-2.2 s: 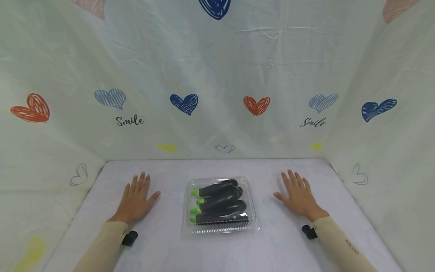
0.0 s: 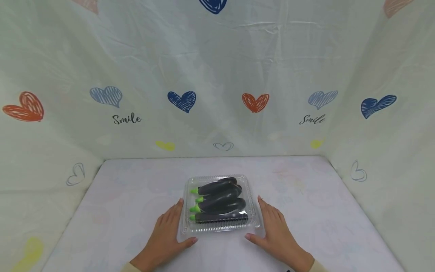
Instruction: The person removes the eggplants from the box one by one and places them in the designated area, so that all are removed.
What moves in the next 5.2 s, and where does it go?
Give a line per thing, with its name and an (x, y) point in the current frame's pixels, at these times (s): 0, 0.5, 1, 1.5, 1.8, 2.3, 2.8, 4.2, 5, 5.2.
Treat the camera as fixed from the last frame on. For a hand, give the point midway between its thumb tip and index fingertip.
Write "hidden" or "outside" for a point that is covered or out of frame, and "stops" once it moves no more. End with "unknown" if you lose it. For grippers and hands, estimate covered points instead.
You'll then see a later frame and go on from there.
left hand: (187, 221) (189, 219) (190, 218) (190, 214) (190, 214) (189, 212) (188, 211) (185, 210) stops
right hand: (251, 218) (246, 218) (245, 216) (243, 215) (242, 215) (242, 213) (243, 210) stops

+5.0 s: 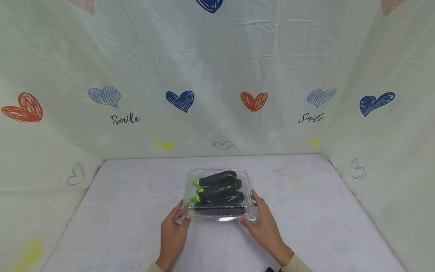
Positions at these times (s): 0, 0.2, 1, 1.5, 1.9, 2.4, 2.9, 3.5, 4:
left hand: (183, 210) (183, 210) (183, 208) (185, 204) (186, 205) (186, 205) (185, 204) (185, 205) (186, 199)

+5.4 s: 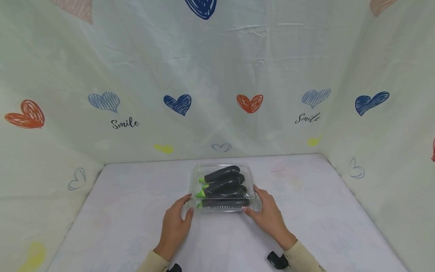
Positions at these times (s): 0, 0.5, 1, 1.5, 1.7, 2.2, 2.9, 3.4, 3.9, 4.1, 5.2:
right hand: (247, 199) (248, 197) (250, 189) (252, 178) (252, 175) (252, 169) (250, 160) (249, 162) (241, 177) (236, 184) (227, 207)

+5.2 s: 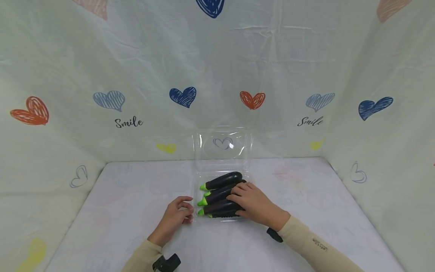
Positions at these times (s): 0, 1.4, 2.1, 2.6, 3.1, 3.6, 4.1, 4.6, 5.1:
dark purple eggplant: (225, 206) (248, 185) (269, 174) (279, 171) stops
right hand: (230, 209) (257, 187) (278, 177) (287, 175) stops

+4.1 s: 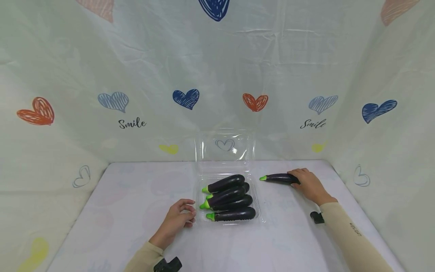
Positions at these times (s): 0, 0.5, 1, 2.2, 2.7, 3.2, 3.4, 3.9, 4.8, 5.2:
dark purple eggplant: (225, 196) (225, 196) (225, 196) (225, 196) (225, 196) (226, 206) (226, 205) (226, 207) (260, 183) (281, 183)
left hand: (192, 210) (192, 210) (192, 211) (193, 215) (193, 217) stops
right hand: (290, 180) (292, 181) (290, 179) (243, 195) (232, 202) (230, 205) (230, 206) (232, 207) (269, 186) (289, 187)

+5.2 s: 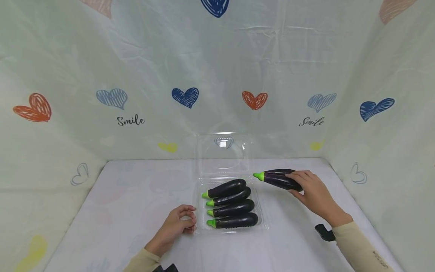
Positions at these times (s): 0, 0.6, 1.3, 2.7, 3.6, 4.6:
right hand: (289, 186) (295, 189) (292, 188) (291, 185) (268, 189) (239, 199)

